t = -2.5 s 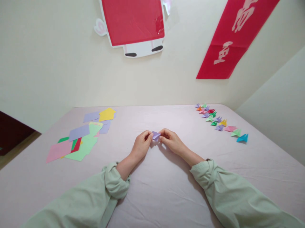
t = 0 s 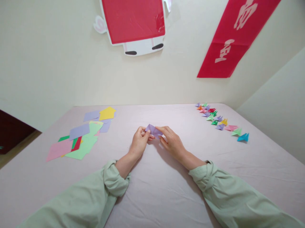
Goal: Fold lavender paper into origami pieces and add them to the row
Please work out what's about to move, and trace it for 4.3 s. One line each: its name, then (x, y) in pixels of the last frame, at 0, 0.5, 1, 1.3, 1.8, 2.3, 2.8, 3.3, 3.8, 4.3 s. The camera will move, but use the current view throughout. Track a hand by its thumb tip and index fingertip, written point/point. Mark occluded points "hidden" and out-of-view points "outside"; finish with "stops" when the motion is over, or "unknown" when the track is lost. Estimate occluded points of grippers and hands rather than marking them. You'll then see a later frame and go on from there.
left hand: (152, 130)/(149, 132) (152, 130)/(149, 132) (152, 131)/(150, 132) (152, 131)/(149, 132) (152, 133)/(151, 133) (154, 132)/(151, 132) (152, 133)/(152, 131) (153, 133)/(153, 133) (155, 132)/(154, 131) (156, 135)/(156, 135)
right hand: (161, 137)/(154, 128) (161, 137)/(153, 130) (161, 134)/(156, 129) (161, 135)/(156, 129) (160, 134)/(158, 134) (159, 136)/(154, 135) (162, 134)/(156, 132) (162, 134)/(156, 134) (164, 134)/(161, 129) (160, 140)/(157, 136)

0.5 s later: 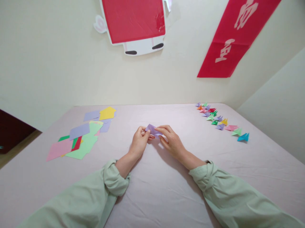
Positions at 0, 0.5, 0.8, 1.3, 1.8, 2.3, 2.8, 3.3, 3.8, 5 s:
left hand: (152, 130)/(149, 131) (152, 131)/(150, 132) (152, 131)/(149, 132) (152, 132)/(151, 133) (154, 132)/(151, 132) (152, 133)/(153, 131) (153, 133)/(154, 133) (155, 132)/(154, 131) (156, 135)/(156, 135) (156, 136)/(156, 136)
right hand: (162, 137)/(153, 130) (161, 134)/(156, 129) (161, 135)/(156, 129) (161, 134)/(158, 134) (159, 136)/(154, 135) (162, 133)/(156, 132) (162, 134)/(156, 133) (164, 134)/(161, 129) (160, 140)/(157, 136) (162, 137)/(158, 136)

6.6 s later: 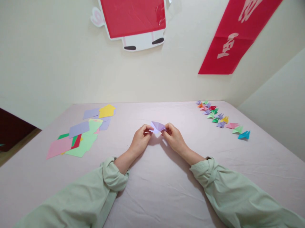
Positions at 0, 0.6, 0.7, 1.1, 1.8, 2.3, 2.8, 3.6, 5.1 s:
lavender origami paper: (158, 129) (158, 131) (157, 131) (157, 133) (157, 136) (157, 138) (157, 134) (157, 130) (163, 133)
left hand: (151, 133)/(154, 131) (155, 134)/(154, 130) (155, 134)/(155, 129) (156, 133)/(158, 135) (156, 135)/(158, 136) (158, 135)/(157, 139) (156, 133)/(155, 134) (159, 136)/(156, 133) (158, 142)/(165, 139)
right hand: (162, 131)/(163, 132) (160, 135)/(160, 136) (159, 135)/(160, 136) (160, 135)/(161, 138) (159, 135)/(160, 138) (159, 135)/(160, 139) (159, 135)/(160, 135) (161, 132)/(163, 130) (168, 139)/(164, 139)

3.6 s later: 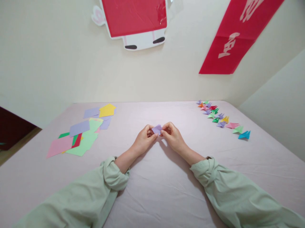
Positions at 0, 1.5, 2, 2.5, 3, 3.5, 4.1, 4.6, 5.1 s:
lavender origami paper: (157, 130) (163, 133) (162, 134) (163, 134) (163, 135) (161, 134) (158, 138) (163, 135) (162, 142)
left hand: (159, 135)/(156, 133) (158, 142)/(165, 139) (159, 145)/(164, 141) (159, 146)/(162, 139) (159, 146)/(162, 140) (158, 148)/(161, 140) (159, 149)/(161, 140) (159, 149)/(161, 143) (157, 145)/(159, 137)
right hand: (161, 131)/(163, 130) (169, 139)/(164, 138) (168, 144)/(164, 141) (167, 143)/(165, 142) (170, 141)/(169, 141) (166, 142)/(160, 139) (162, 139)/(159, 137) (169, 134)/(162, 128) (167, 138)/(163, 135)

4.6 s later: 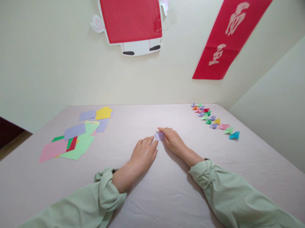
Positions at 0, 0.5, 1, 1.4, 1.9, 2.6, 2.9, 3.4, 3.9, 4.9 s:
lavender origami paper: (159, 136) (158, 144) (159, 143) (156, 142) (156, 142) (154, 142) stops
left hand: (156, 150)/(158, 144) (154, 147)/(156, 139) (155, 146)/(156, 146) (151, 143)/(154, 142) (153, 148)/(155, 147) (151, 154)/(155, 151) (153, 156)/(157, 148) (154, 157)/(156, 147) (155, 158)/(157, 148) (150, 154)/(156, 147)
right hand: (166, 135)/(158, 129) (163, 140)/(160, 137) (164, 140)/(160, 140) (164, 143)/(160, 141) (163, 142)/(158, 143) (159, 140)/(159, 142) stops

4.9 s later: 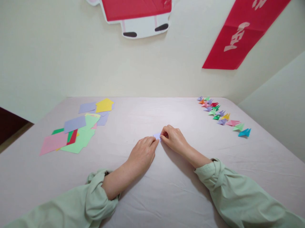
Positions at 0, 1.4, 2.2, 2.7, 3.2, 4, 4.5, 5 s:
left hand: (153, 150)/(160, 142) (155, 151)/(160, 141) (157, 151)/(160, 144) (158, 150)/(161, 140) (156, 154)/(157, 148) stops
right hand: (163, 135)/(162, 137) (165, 136)/(162, 137) (163, 135)/(162, 136) (163, 135)/(162, 137) (163, 135)/(163, 136) (166, 141)/(160, 139) stops

